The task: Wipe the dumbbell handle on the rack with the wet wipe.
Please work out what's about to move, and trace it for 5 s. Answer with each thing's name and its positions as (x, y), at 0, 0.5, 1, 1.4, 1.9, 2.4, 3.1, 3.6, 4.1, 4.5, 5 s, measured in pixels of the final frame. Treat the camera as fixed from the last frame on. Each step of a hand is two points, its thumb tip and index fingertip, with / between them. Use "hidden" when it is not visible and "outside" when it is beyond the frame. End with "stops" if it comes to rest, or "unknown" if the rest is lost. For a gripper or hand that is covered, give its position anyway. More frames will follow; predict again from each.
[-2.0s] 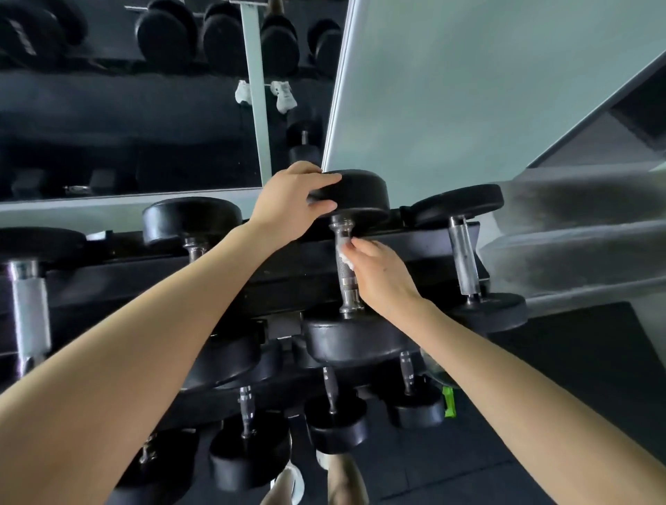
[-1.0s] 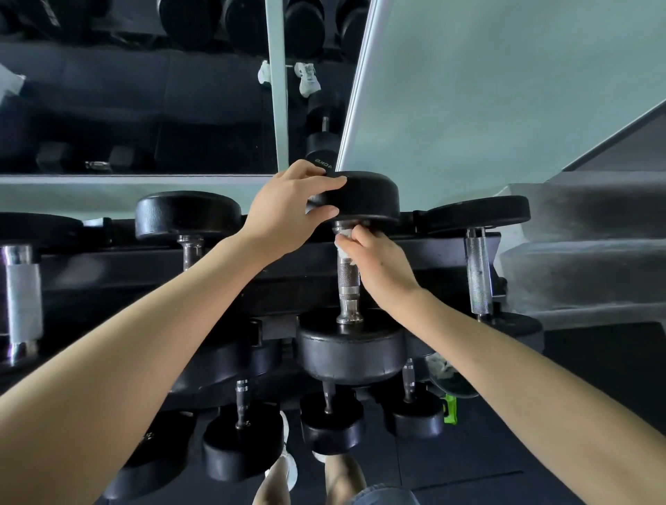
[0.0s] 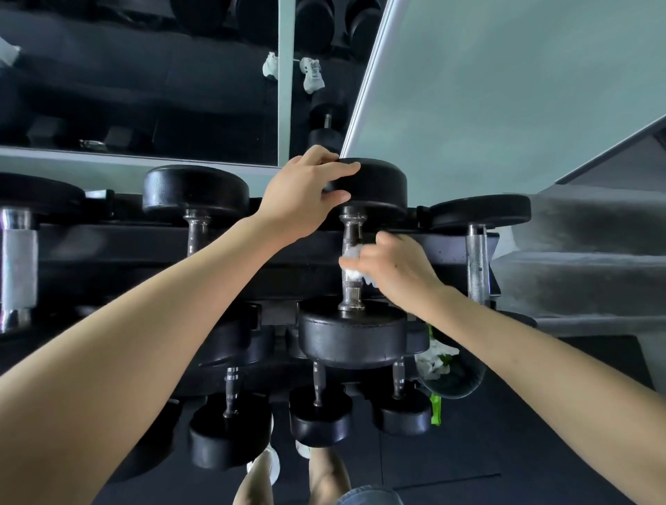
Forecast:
white wet wipe: (356, 260) (361, 286) (358, 277) (359, 246) (358, 250) (354, 244) (350, 237) (350, 277) (342, 292) (342, 286) (353, 230)
left hand: (345, 189)/(357, 159) (344, 189)/(356, 159) (344, 189)/(356, 158) (341, 246)/(343, 233) (350, 253)/(346, 249) (348, 245)/(353, 225) (353, 246)/(345, 239) (351, 281)/(347, 263) (331, 301)/(328, 291) (334, 305)/(324, 303) (333, 306)/(324, 303)
right hand: (378, 271)/(350, 262) (370, 278)/(344, 268) (352, 276)/(346, 257) (356, 257)/(360, 248) (361, 254)/(358, 248) (357, 245)/(357, 231) (356, 237)/(348, 228) (357, 279)/(343, 280) (350, 292)/(348, 300) (363, 280)/(353, 287) (374, 230)/(355, 226)

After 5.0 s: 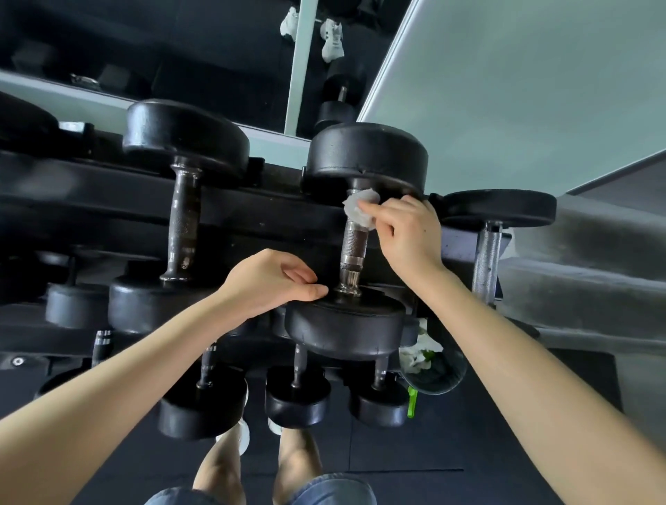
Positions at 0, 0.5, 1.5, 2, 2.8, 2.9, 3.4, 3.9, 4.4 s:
white wet wipe: (361, 207) (372, 243) (367, 235) (372, 235) (369, 230) (368, 231) (375, 240) (340, 258) (338, 254)
left hand: (329, 288)/(319, 283) (387, 141)/(360, 106) (382, 149)/(361, 131) (389, 149)/(366, 131) (368, 157)/(354, 134) (353, 162)/(347, 136) (363, 154)/(350, 129) (388, 153)/(339, 134) (364, 154)/(333, 134)
right hand: (385, 211)/(364, 203) (362, 246)/(360, 256) (339, 235)/(365, 212) (333, 243)/(366, 211) (329, 248)/(356, 212) (330, 249)/(355, 212) (336, 250)/(365, 224) (342, 254)/(341, 249) (335, 248)/(341, 248)

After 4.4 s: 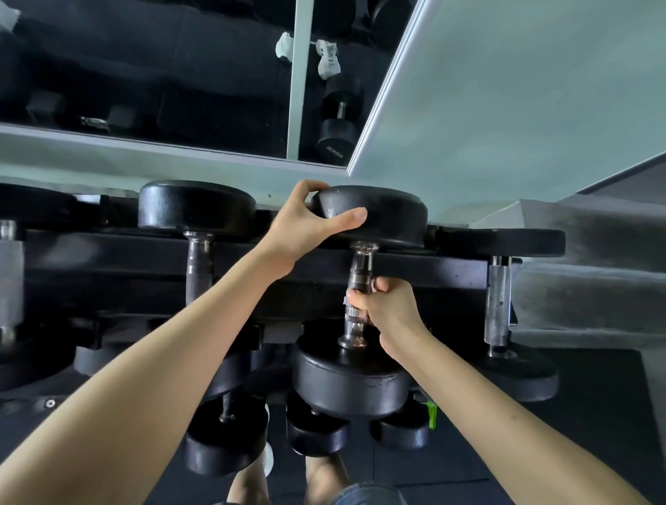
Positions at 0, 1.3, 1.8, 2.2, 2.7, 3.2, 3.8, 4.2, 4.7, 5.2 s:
white wet wipe: (349, 300) (372, 289) (372, 277) (362, 290) (360, 295) (370, 282) (359, 327) (361, 324) (384, 304) (374, 301)
right hand: (345, 294)/(351, 293) (377, 289)/(366, 296) (387, 273)/(378, 302) (372, 282)/(373, 296) (371, 305)/(368, 292) (376, 275)/(366, 264) (370, 338)/(356, 339) (375, 326)/(353, 328) (391, 291)/(377, 299) (378, 286)/(378, 312)

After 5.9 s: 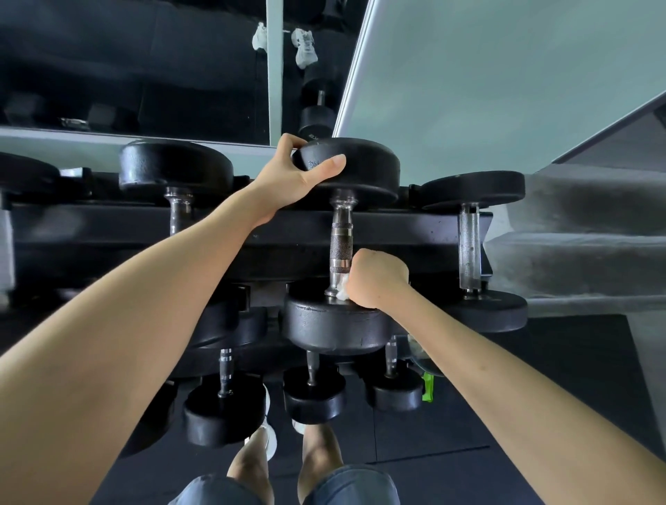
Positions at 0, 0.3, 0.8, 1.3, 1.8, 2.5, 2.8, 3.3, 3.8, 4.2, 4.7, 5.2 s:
white wet wipe: (342, 287) (341, 250) (340, 280) (335, 229) (332, 237) (329, 225) (343, 228) (338, 256) (352, 265) (278, 267) (168, 223) (185, 241)
left hand: (344, 156)/(314, 150) (342, 156)/(313, 151) (341, 156)/(312, 150) (343, 155)/(314, 150) (342, 155)/(313, 149) (342, 156)/(315, 148) (342, 156)/(314, 149) (342, 156)/(312, 148) (336, 159)/(306, 144) (129, 201)/(138, 194) (52, 214)/(70, 200) (30, 209)/(64, 202)
right hand: (348, 283)/(359, 276) (345, 244)/(346, 260) (347, 266)/(343, 284) (350, 220)/(335, 219) (337, 237)/(331, 230) (339, 213)/(331, 215) (360, 218)/(354, 228) (343, 251)/(362, 276) (366, 251)/(373, 286) (279, 266)/(271, 247) (176, 239)/(173, 239) (199, 254)/(197, 213)

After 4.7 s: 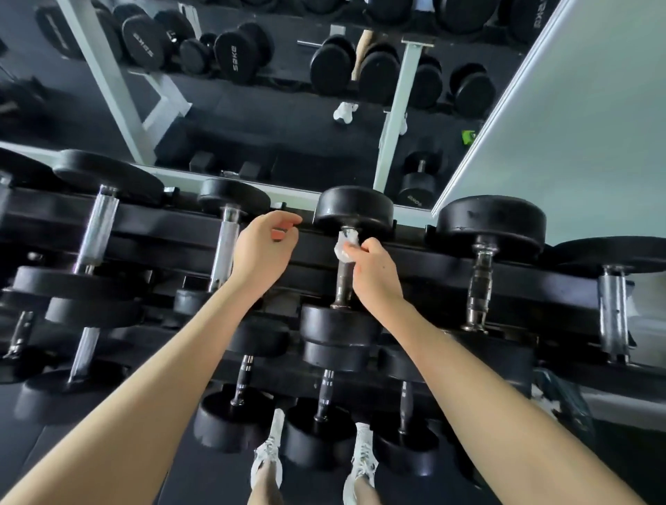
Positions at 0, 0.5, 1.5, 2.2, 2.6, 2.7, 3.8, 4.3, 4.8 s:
white wet wipe: (347, 246) (352, 262) (335, 262) (333, 274) (332, 288) (331, 292) (356, 267) (356, 263) (355, 259)
left hand: (291, 228)/(302, 220) (270, 224)/(289, 222) (334, 200)/(341, 185) (334, 200)/(340, 184) (334, 199)/(341, 182) (334, 199)/(340, 182) (367, 182)/(342, 205) (362, 192)/(349, 192) (345, 190)/(337, 208)
right hand: (351, 258)/(346, 259) (364, 273)/(364, 242) (337, 260)/(343, 272) (335, 276)/(340, 289) unknown

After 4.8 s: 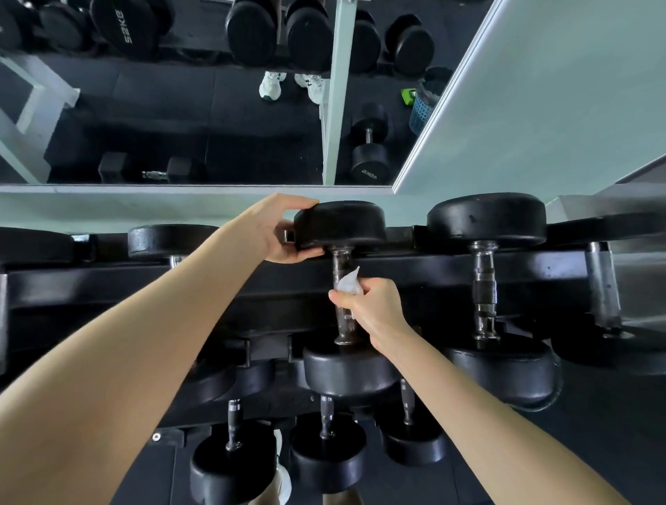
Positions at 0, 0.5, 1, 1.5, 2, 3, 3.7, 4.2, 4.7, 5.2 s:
white wet wipe: (349, 284) (341, 289) (342, 276) (335, 288) (339, 270) (337, 330) (333, 335) (325, 277) (327, 282) (367, 297)
left hand: (325, 211)/(316, 228) (323, 204)/(294, 232) (336, 221)/(300, 227) (343, 236)/(346, 204) (339, 234)/(344, 203) stops
right hand: (329, 292)/(336, 292) (323, 300)/(341, 313) (331, 281)/(349, 267) (347, 292)/(351, 277) (341, 267)/(340, 265) (346, 333)/(349, 336) (346, 343)/(351, 348) (327, 278)/(327, 269) (322, 283)/(321, 289) (377, 309)/(372, 287)

